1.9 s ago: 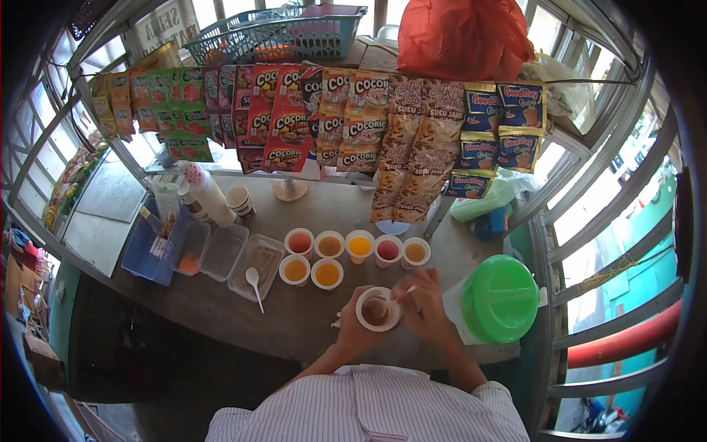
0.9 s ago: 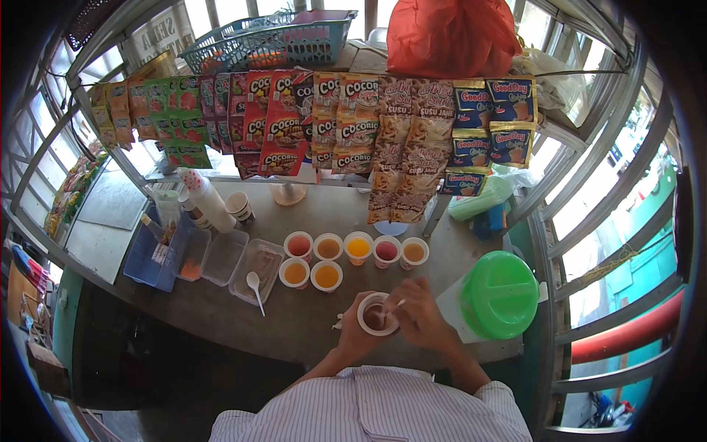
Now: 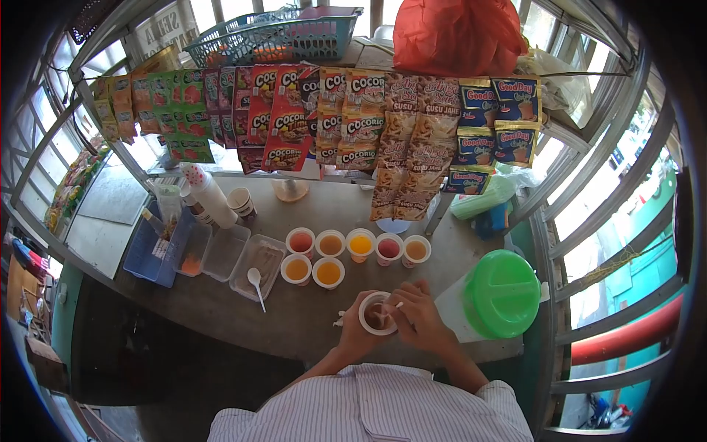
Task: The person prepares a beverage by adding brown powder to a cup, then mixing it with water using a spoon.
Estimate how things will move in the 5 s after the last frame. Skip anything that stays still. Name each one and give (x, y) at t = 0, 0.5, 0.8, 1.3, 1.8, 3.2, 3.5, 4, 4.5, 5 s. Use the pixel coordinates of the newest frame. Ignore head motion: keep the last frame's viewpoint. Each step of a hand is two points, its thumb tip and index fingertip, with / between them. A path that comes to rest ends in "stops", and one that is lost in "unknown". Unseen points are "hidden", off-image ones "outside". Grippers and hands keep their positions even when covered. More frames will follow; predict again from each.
paper cup with brown drink: (380, 314) (377, 317) (376, 316) (376, 318) (375, 318) (376, 321) (377, 321) (374, 311) (380, 300) (387, 303)
white plastic spoon: (390, 312) (389, 310) (393, 304) (391, 311) (389, 313) (393, 310) (389, 315) (390, 310) (397, 301) (409, 295)
left hand: (401, 326)/(382, 296) (398, 329)/(380, 296) (398, 328)/(378, 296) (398, 330)/(378, 298) (398, 330)/(378, 298) (399, 333)/(379, 301) (400, 333)/(380, 301) (398, 324)/(376, 290) (403, 313)/(382, 277) (410, 315)/(389, 281)
right hand: (393, 309)/(391, 309) (386, 310)/(386, 311) (392, 306)/(392, 307) (393, 312)/(392, 311) (389, 314)/(389, 312) (393, 311)/(392, 312) (392, 316)/(391, 314) (394, 309)/(393, 309) (401, 298)/(399, 298) (412, 294)/(410, 297)

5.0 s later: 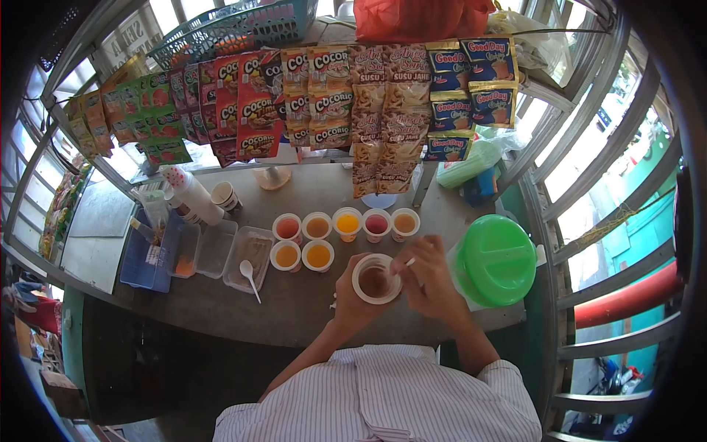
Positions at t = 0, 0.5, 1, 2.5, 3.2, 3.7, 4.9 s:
paper cup with brown drink: (377, 280) (375, 282) (369, 282) (373, 281) (363, 278) (356, 290) (372, 290)
white plastic spoon: (398, 270) (398, 273) (393, 270) (389, 275) (379, 270) (367, 286) (382, 288)
crumpled white tissue: (334, 303) (334, 303) (334, 303) (334, 303) hidden hidden (353, 296)
left hand: (402, 290)/(377, 257) (402, 295)/(377, 260) (397, 293)/(370, 259) (397, 294)/(373, 259) (387, 293)/(364, 257) (380, 306)/(358, 269) (356, 306)/(345, 288)
right hand: (401, 268)/(399, 271) (399, 268)/(399, 274) (390, 267)/(390, 272) (388, 270)/(390, 274) (379, 267)/(379, 270) (368, 283)/(367, 282) (388, 286)/(388, 285)

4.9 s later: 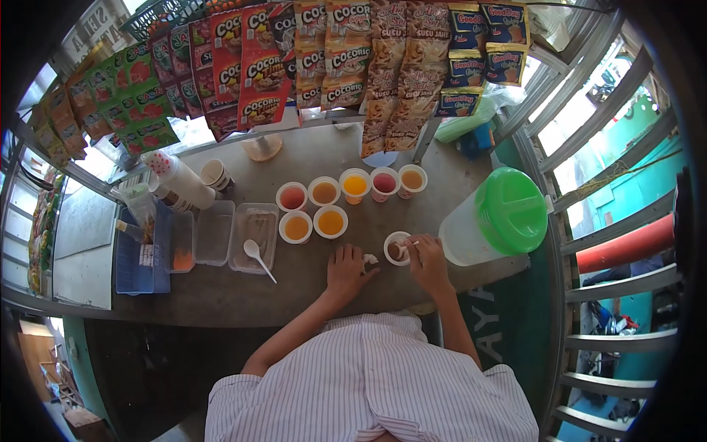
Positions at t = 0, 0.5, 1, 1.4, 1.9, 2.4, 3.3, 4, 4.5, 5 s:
crumpled white tissue: (369, 260) (352, 265) (343, 270) (336, 275) (358, 272) (342, 270) stops
left hand: (375, 269)/(361, 253) (365, 259)/(352, 269) (340, 264)/(340, 251) (356, 270)/(347, 268) (381, 276)/(369, 247) (397, 270)/(391, 243) stops

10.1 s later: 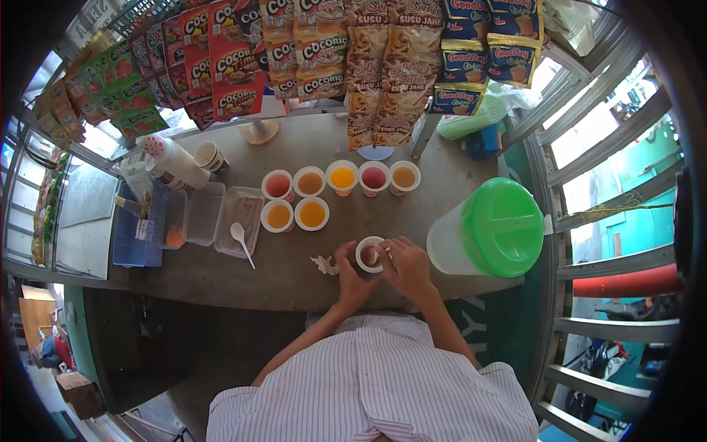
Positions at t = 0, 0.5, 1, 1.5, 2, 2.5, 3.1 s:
paper cup with brown drink: (372, 254) (377, 252) (380, 252) (380, 250) (387, 255) stops
white plastic spoon: (380, 254) (363, 255) (365, 239) (368, 235) (377, 240) (374, 246) (375, 238)
plastic pitcher with green lid: (488, 230) (488, 230) (489, 229) (469, 237) (452, 230) (452, 231) (451, 239)
left hand: (383, 270)/(352, 242) (396, 265)/(364, 240) (403, 259)/(382, 232) (397, 264)/(381, 232) (401, 266)/(390, 240) stops
right hand: (378, 252)/(382, 250) (459, 307)/(465, 299) (551, 227)/(525, 214) (495, 220)/(480, 185) (442, 231)/(439, 185) (424, 243)/(419, 199) (449, 235)/(448, 194)

